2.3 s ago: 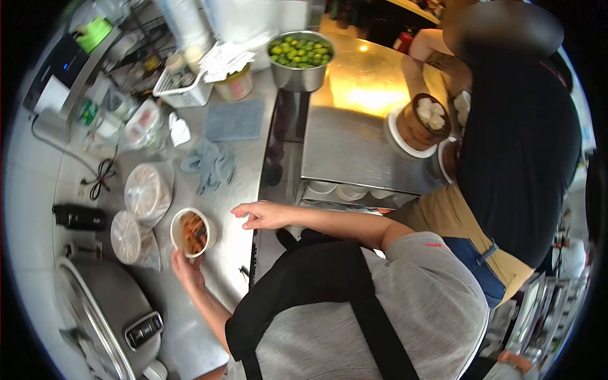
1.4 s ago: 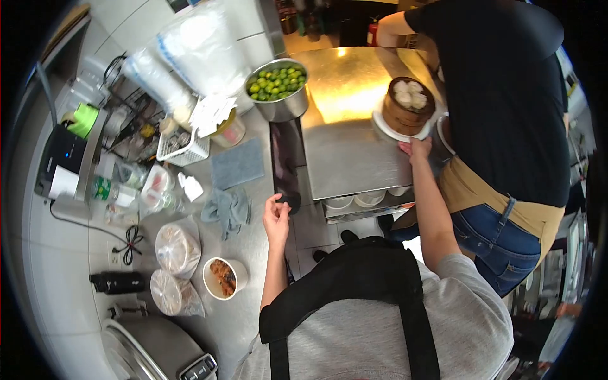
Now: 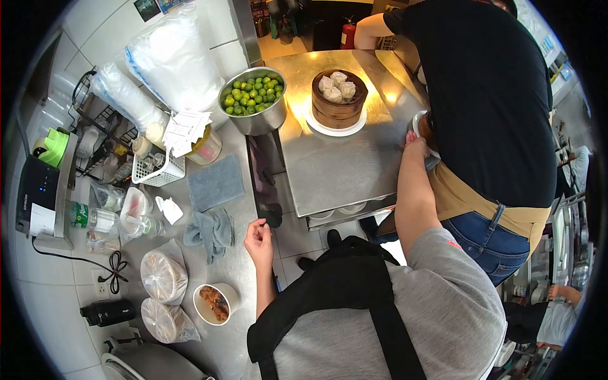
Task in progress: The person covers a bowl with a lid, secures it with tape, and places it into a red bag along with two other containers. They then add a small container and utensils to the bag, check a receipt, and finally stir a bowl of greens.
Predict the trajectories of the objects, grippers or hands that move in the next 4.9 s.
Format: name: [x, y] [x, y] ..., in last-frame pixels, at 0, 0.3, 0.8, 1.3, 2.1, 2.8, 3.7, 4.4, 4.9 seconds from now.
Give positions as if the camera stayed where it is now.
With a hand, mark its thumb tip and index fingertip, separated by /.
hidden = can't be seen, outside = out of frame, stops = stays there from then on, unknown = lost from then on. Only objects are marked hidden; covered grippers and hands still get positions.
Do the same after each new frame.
single bamboo steamer on a plate: [425, 128] [418, 119] [407, 110] [395, 96] [395, 96] [395, 96] [395, 96] [395, 96] hidden
white plate of noodles: hidden hidden hidden [486, 147] [487, 147] [475, 155] [414, 137] [421, 176] hidden
left hand: [266, 222]/[265, 219] [265, 221]/[264, 219] [264, 220]/[263, 218] [267, 220]/[260, 213] [264, 218]/[260, 213] [391, 106]/[382, 122] [339, 180]/[340, 175] [324, 288]/[311, 283] [247, 350]/[238, 343]
right hand: [421, 136]/[415, 132] [402, 126]/[398, 126] [410, 133]/[414, 134] [402, 131]/[408, 126] [482, 159]/[479, 158] [473, 185]/[473, 178] [428, 170]/[421, 167] [368, 199]/[355, 206] [231, 306]/[203, 294]

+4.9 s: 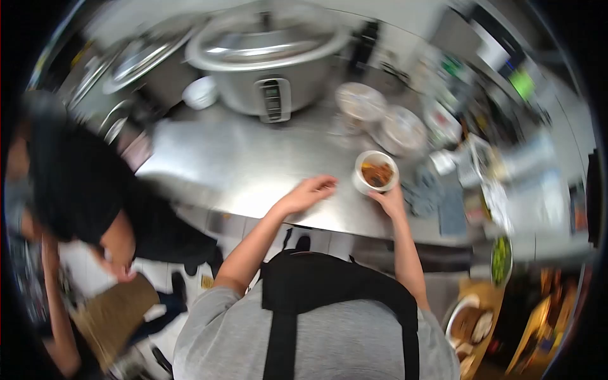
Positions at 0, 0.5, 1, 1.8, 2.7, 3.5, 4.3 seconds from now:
white paper bowl of food: [376, 173] [357, 169] [329, 174] stops
crumpled gray-blue cloth: [421, 193] [421, 193] [421, 193] [421, 193] [421, 193] [395, 183] [380, 176]
left hand: [333, 189]/[336, 181] [111, 190]/[82, 172] [122, 169]/[89, 157] [88, 171]/[62, 163] [272, 204]/[260, 177] [328, 152]/[328, 149] [286, 188]/[275, 172]
right hand: [367, 190]/[383, 167] [358, 187]/[367, 171] [370, 186]/[372, 173] [360, 183]/[364, 164] [377, 171]/[372, 175] [404, 153]/[412, 158] [346, 149]/[345, 143]

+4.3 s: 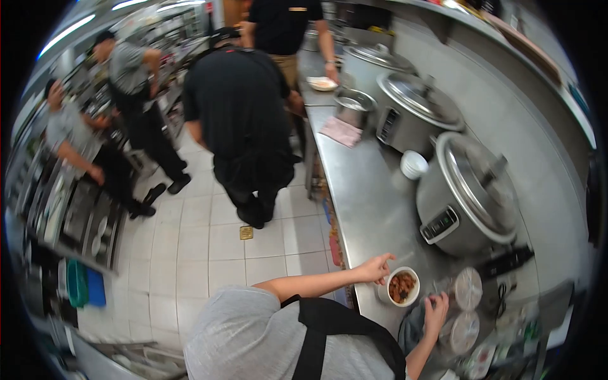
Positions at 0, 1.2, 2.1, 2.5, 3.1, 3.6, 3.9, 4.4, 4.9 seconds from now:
white paper bowl of food: [401, 287] [401, 287] [401, 287] [401, 287] [399, 286] [401, 286] [400, 287] [413, 322] [413, 322]
crumpled gray-blue cloth: [412, 326] [412, 326] [412, 326] [412, 326] [412, 326] [412, 326] [412, 326] [412, 326] outside
clear round plastic lid: hidden hidden [303, 200] [405, 305] [400, 285] [401, 285] [401, 286] [416, 323] [416, 323]
left hand: [387, 270]/[394, 256] [395, 286]/[408, 256] [282, 195]/[282, 182] [388, 320]/[422, 313] [389, 298]/[406, 264] [401, 291]/[415, 267] [400, 295]/[415, 265] [389, 264]/[391, 270] [411, 304]/[411, 298]
right hand: [430, 299]/[434, 296] [436, 267]/[426, 241] [445, 300]/[451, 290] [431, 310]/[436, 302] [421, 283]/[421, 276] [420, 279]/[425, 271] [420, 279]/[422, 270] [434, 308]/[423, 299] outside

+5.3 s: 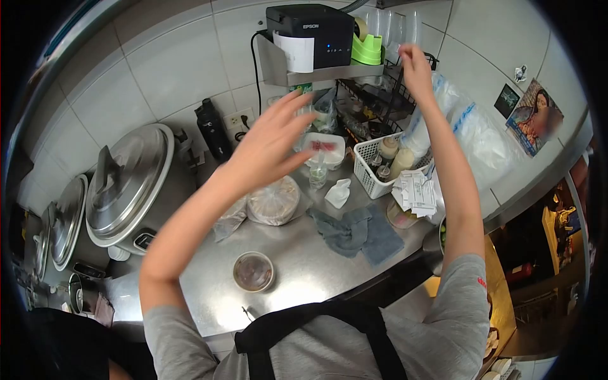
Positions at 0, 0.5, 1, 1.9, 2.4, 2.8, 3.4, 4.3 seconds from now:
white paper bowl of food: [254, 273] [254, 273] [254, 273] [254, 273] [254, 273] [254, 273] [254, 273] [246, 256]
clear round plastic lid: [253, 272] [253, 272] [253, 272] [253, 272] [253, 272] [253, 272] [253, 272] [246, 254]
strip of clear tape: hidden hidden hidden [415, 152] [272, 264] [253, 271] [252, 270] hidden
left hand: [308, 150]/[315, 111] [365, 77]/[378, 57] [375, 65]/[381, 53] [346, 117]/[344, 108] [220, 270]/[216, 258] [233, 274]/[229, 267] [225, 267]/[211, 252] [269, 264]/[261, 242]
right hand: [403, 47]/[400, 50] [366, 27]/[369, 32] [441, 99]/[439, 99] [433, 145]/[418, 149] [286, 247]/[293, 255] [282, 255]/[289, 257] [280, 249]/[282, 239] [282, 279]/[282, 258]

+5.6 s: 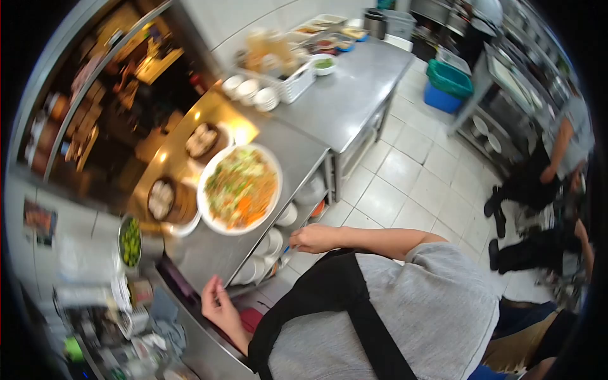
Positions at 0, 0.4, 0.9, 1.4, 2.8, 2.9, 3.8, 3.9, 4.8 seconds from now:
white plastic drawer: hidden [399, 75] [399, 75] [398, 83] [418, 70] stops
left hand: [218, 284]/[214, 275] [379, 138]/[382, 130] [420, 81]/[420, 77] [404, 56]/[398, 51] [439, 119]/[434, 123] [442, 132]/[438, 136] [437, 133]/[432, 138] [435, 126]/[430, 130] [432, 81]/[423, 80]
right hand: [299, 249]/[297, 244] [404, 153]/[409, 158] [417, 90]/[415, 92] [405, 64]/[403, 66] [414, 78]/[407, 73] [413, 76]/[408, 73] [412, 69]/[408, 69] [412, 77]/[409, 77] [411, 76]/[411, 77]

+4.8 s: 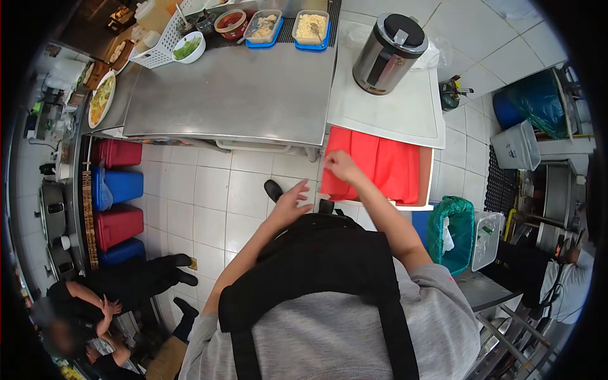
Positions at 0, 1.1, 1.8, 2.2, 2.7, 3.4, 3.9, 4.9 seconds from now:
white plastic drawer: [376, 174] [376, 174] [389, 147] [317, 160] hidden hidden hidden hidden
red bag: [342, 169] [334, 192] [166, 218] [131, 240] [106, 251] [88, 196] [80, 180] [52, 177]
left hand: [310, 200]/[309, 184] [290, 176]/[291, 190] [134, 242]/[144, 237] [118, 231]/[131, 232] [106, 239]/[117, 242] [93, 219]/[85, 214] [87, 203]/[83, 197] [65, 199]/[63, 196]
right hand: [324, 162]/[327, 161] [339, 166]/[336, 173] [393, 147]/[387, 138] [214, 175]/[214, 170] [115, 216]/[114, 217] [84, 199]/[86, 194] [84, 166]/[83, 168] [54, 164]/[52, 164]

